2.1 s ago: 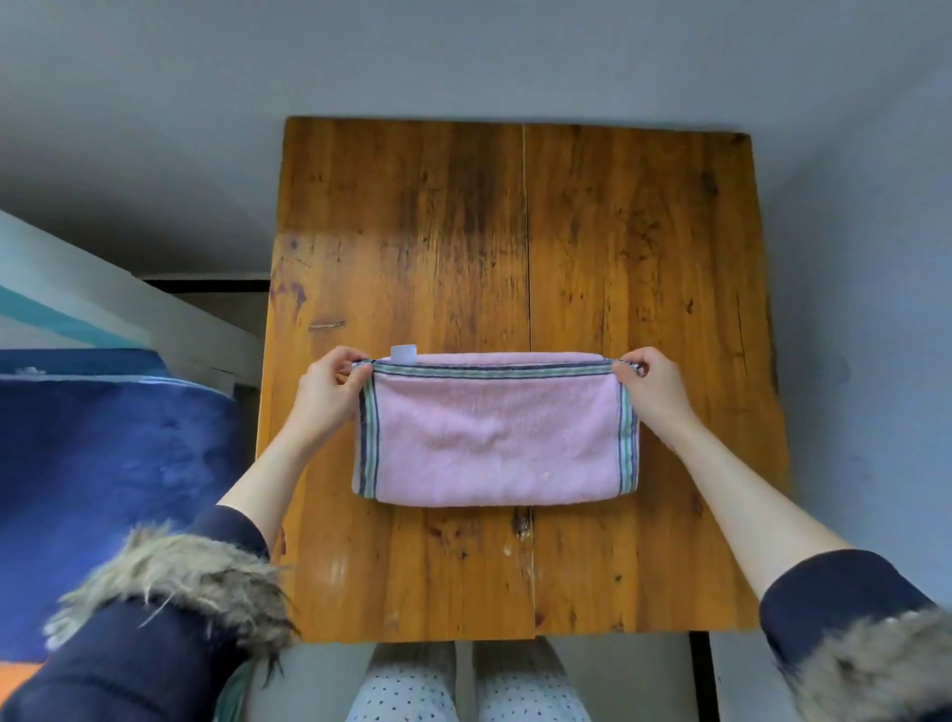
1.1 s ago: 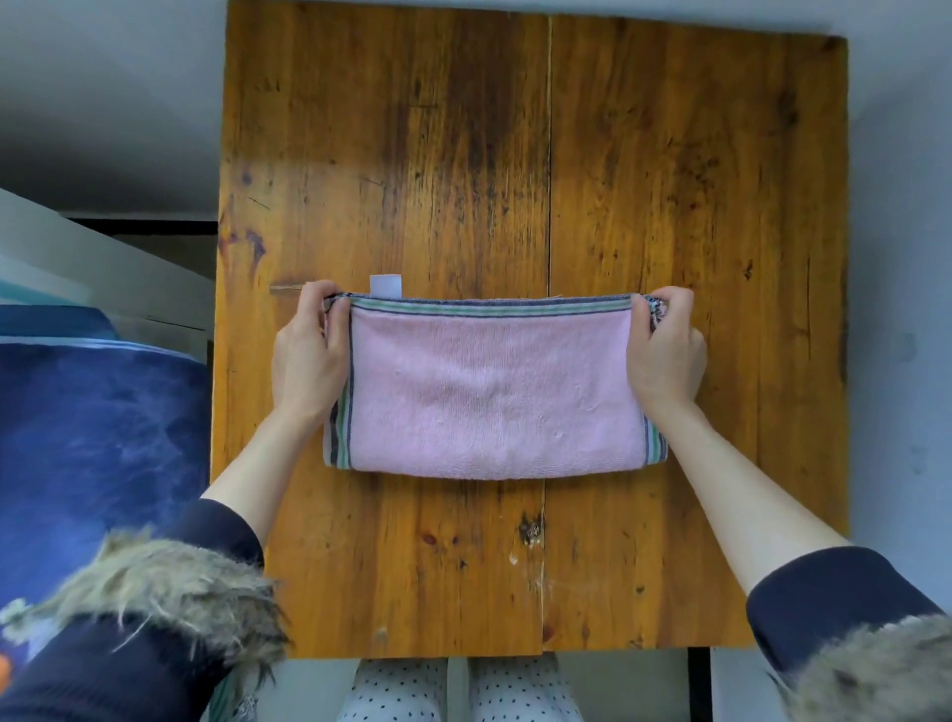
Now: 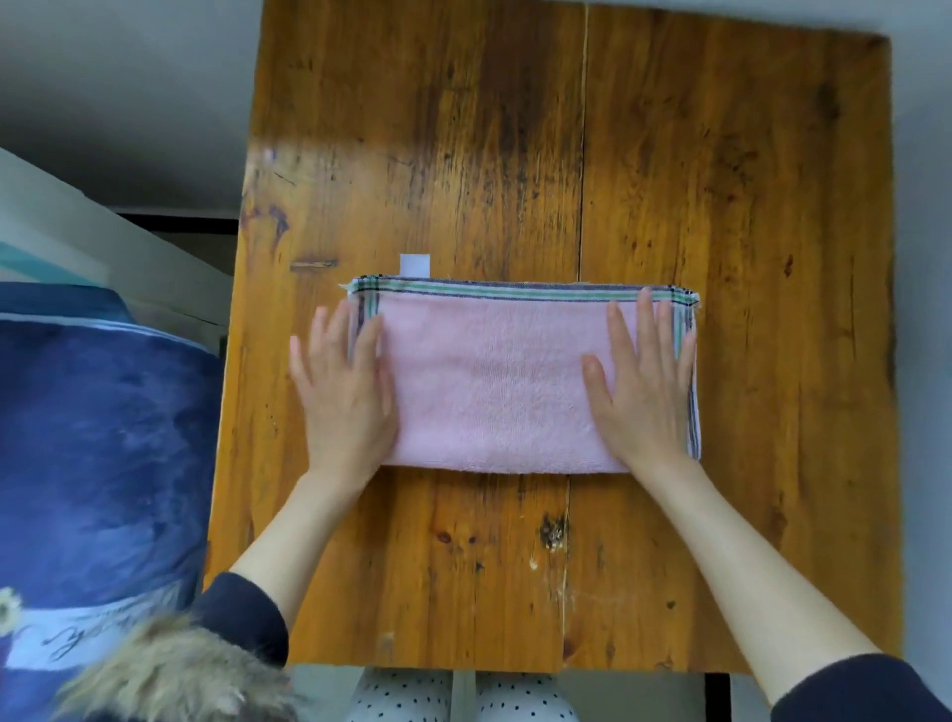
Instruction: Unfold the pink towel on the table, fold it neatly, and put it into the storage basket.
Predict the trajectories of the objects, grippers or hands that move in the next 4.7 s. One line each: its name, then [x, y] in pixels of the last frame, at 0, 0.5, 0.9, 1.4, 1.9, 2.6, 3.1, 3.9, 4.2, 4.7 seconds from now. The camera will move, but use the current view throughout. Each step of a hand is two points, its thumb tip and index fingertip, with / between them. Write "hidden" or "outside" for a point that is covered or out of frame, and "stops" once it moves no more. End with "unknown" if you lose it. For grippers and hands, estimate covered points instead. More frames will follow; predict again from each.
pink towel with striped border: [521, 377] [521, 377] [490, 339] [483, 330] [592, 347] [578, 349] [563, 348] [575, 348] [575, 348] [560, 356]
left hand: [379, 356]/[375, 321] [363, 350]/[342, 350] [333, 294]/[323, 299] [331, 266]/[334, 271] [592, 297]/[586, 291] [635, 343]/[634, 337] [621, 424]/[594, 344] [569, 319]/[565, 267] [544, 341]/[534, 288] [511, 333]/[483, 320]
right hand: [588, 351]/[616, 299] [499, 356]/[521, 304] [475, 320]/[500, 270] [480, 330]/[502, 282] [654, 373]/[633, 353] [660, 379]/[631, 375] [653, 302]/[673, 263] [607, 330]/[624, 279] [630, 350]/[640, 308] [614, 352]/[622, 355]

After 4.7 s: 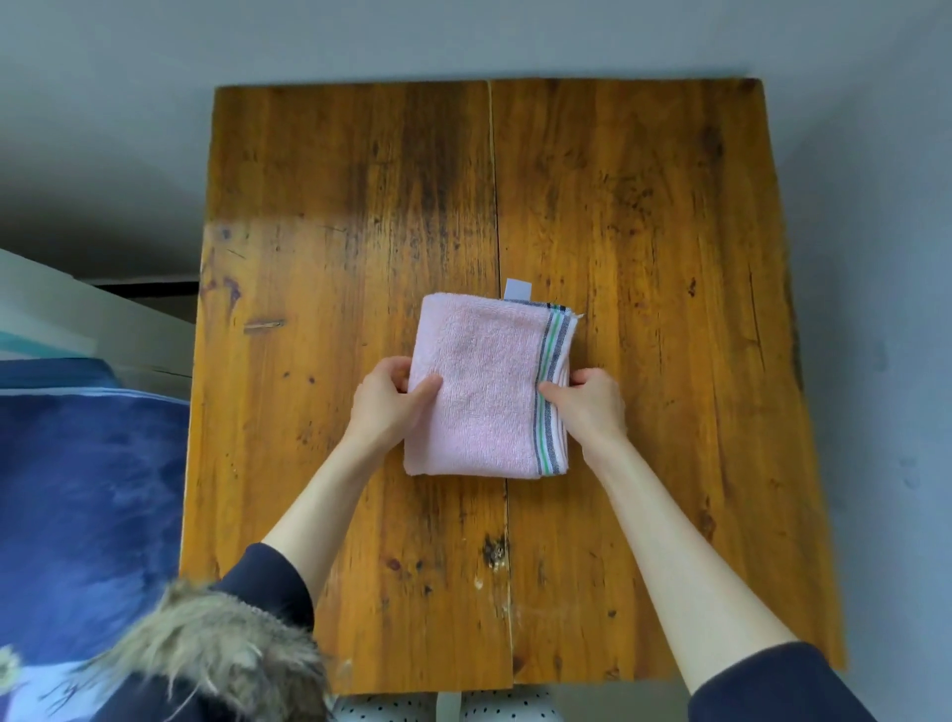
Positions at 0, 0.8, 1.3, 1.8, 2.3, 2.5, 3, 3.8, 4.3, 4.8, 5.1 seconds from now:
pink towel with striped border: [489, 387] [394, 524] outside outside outside outside outside outside stops
left hand: [438, 371]/[418, 361] [330, 555]/[299, 531] outside outside outside outside outside outside outside outside outside
right hand: [537, 379]/[548, 381] [450, 486]/[444, 456] outside outside outside outside outside outside outside outside outside

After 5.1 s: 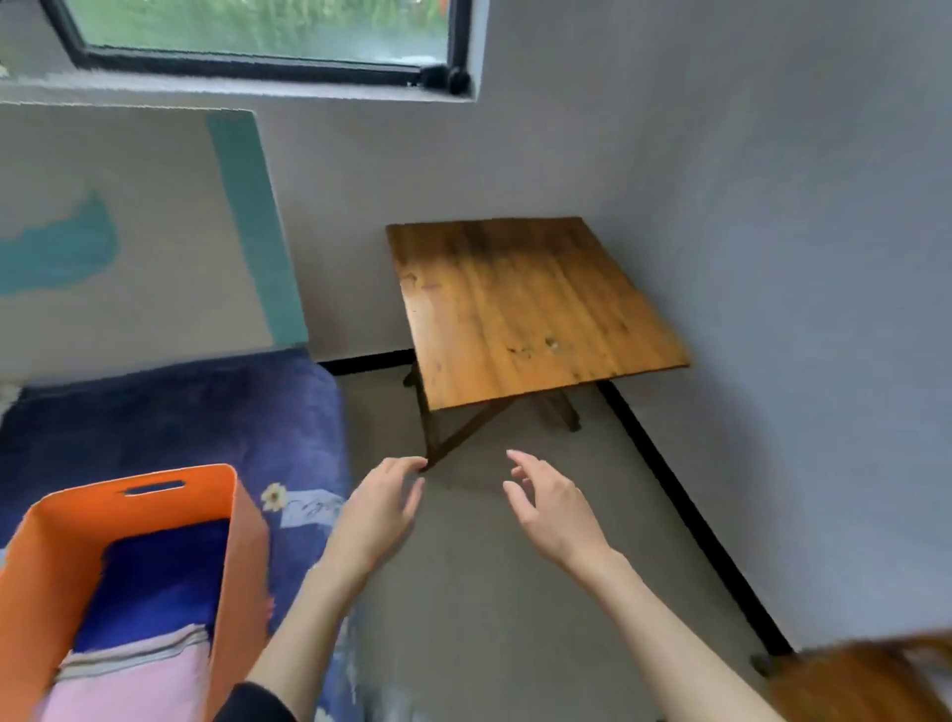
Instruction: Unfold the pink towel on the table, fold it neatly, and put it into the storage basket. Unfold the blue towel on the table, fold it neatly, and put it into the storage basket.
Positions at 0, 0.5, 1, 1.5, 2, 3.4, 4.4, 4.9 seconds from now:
left hand: [418, 479]/[424, 458] outside outside outside outside outside unknown
right hand: [507, 478]/[506, 447] outside outside unknown

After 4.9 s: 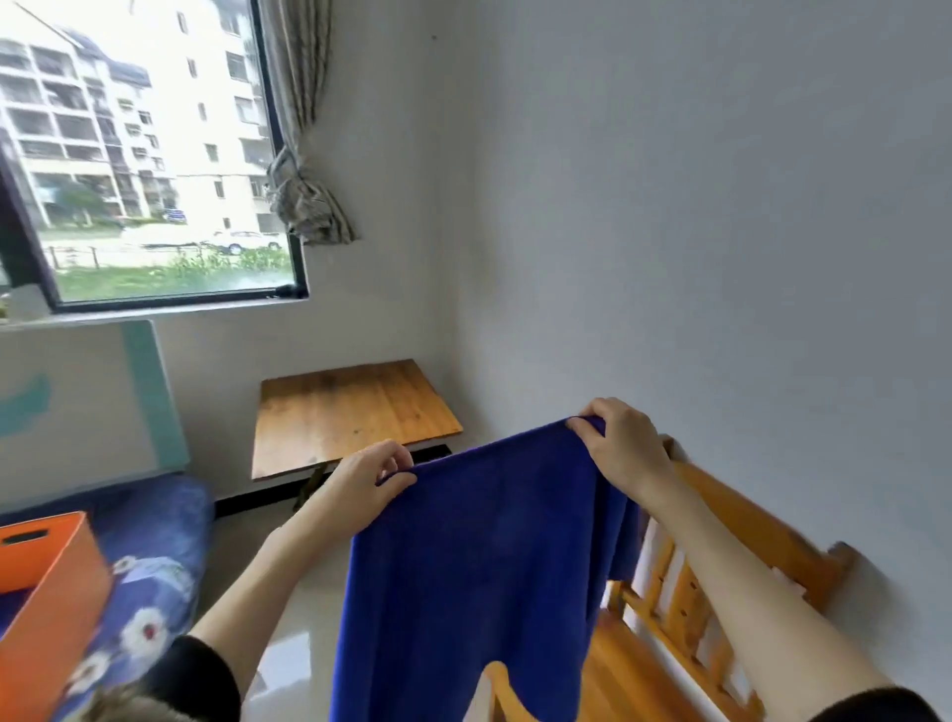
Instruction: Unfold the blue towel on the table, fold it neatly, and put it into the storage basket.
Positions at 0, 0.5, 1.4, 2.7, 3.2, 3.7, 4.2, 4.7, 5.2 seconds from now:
blue towel with white tag: [476, 573] [349, 462] [329, 407] [351, 404] [348, 410] [347, 408] [340, 406] [344, 418] [344, 418]
left hand: [412, 473]/[414, 474] [251, 444]/[256, 448] [282, 387]/[273, 394] [297, 398]/[299, 398] [289, 406]/[284, 407] [293, 403]/[291, 402] [269, 397]/[270, 399] [299, 410]/[292, 402] [335, 404]/[335, 398]
right hand: [572, 414]/[577, 424] [413, 367]/[424, 376] [394, 354]/[402, 362] [367, 379]/[371, 378] [324, 419]/[337, 403] [323, 418]/[337, 403] [323, 418]/[337, 403] [323, 418]/[337, 403] [373, 390]/[375, 394]

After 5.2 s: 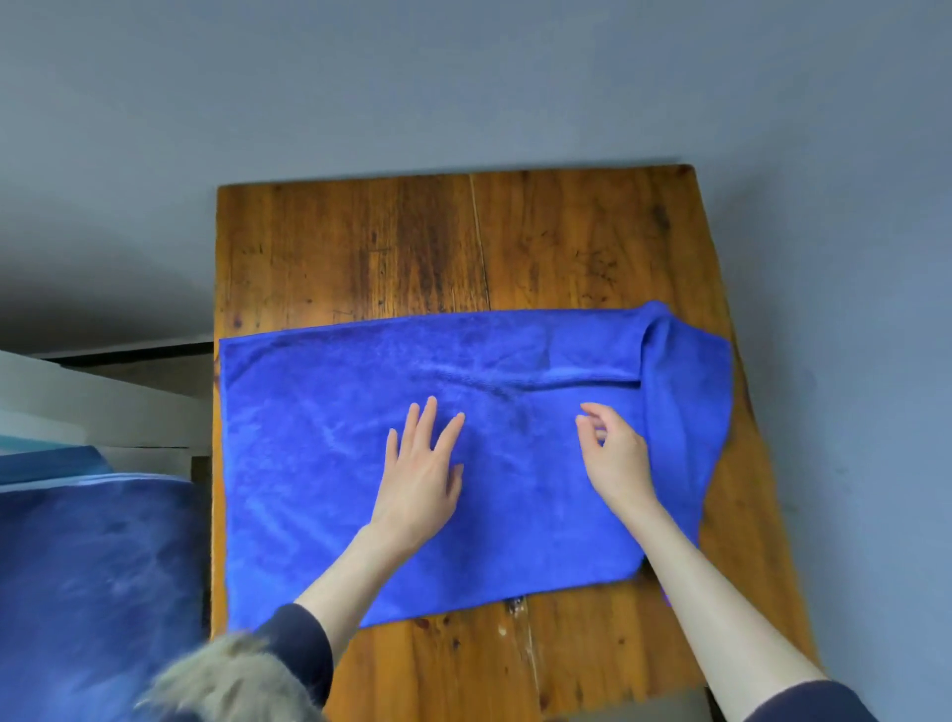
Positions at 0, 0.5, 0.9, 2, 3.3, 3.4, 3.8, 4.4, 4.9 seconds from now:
blue towel with white tag: [473, 459] [469, 456] [500, 445] [533, 449] [378, 495] [383, 483] [390, 467] [469, 529] [476, 542]
left hand: [454, 458]/[455, 408] [585, 516]/[572, 442] [581, 508]/[569, 441] [730, 467]/[729, 491] [207, 594]/[216, 566] [230, 588]/[235, 558] [361, 574]/[336, 525] [414, 556]/[398, 503] [384, 473]/[387, 443]
right hand: [582, 418]/[581, 408] [700, 453]/[712, 459] [771, 419]/[769, 426] [749, 379]/[749, 380] [317, 367]/[319, 359] [357, 385]/[366, 361] [477, 447]/[468, 392] [552, 573]/[569, 553] [589, 474]/[587, 473]

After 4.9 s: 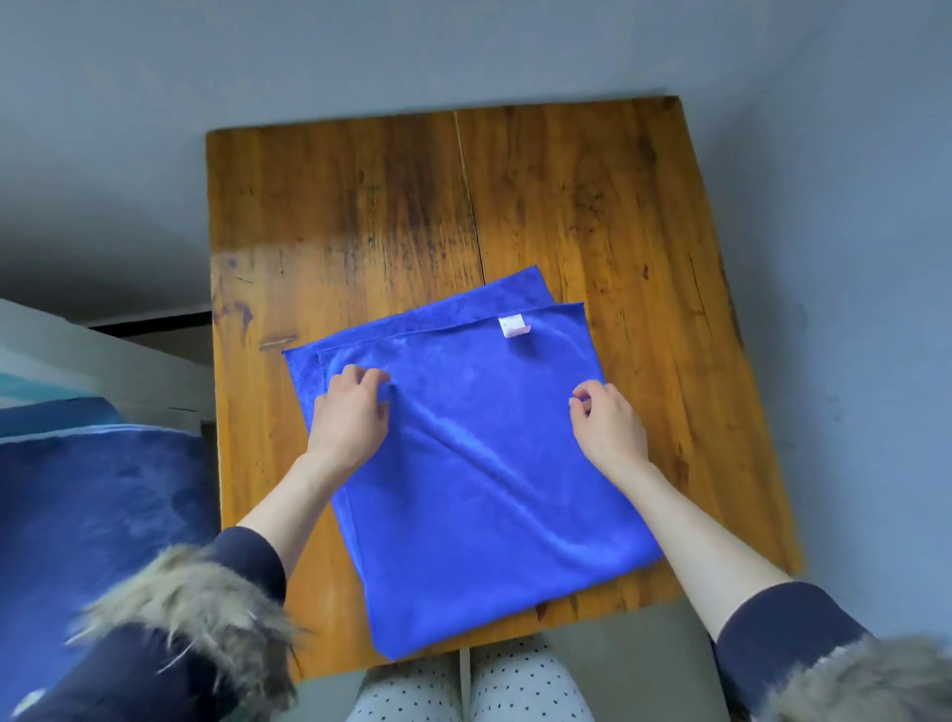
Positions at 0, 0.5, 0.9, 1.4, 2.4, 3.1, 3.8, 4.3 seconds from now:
blue towel with white tag: [469, 459] [483, 460] [481, 460] [472, 448] [457, 472] outside hidden hidden
left hand: [379, 399]/[381, 373] [359, 358]/[344, 354] [318, 361]/[314, 370] [300, 352]/[300, 345] [265, 353]/[280, 355] unknown
right hand: [578, 396]/[577, 397] [570, 300]/[568, 299] [575, 287]/[568, 284] [526, 267]/[527, 271] [600, 290]/[596, 293] outside unknown

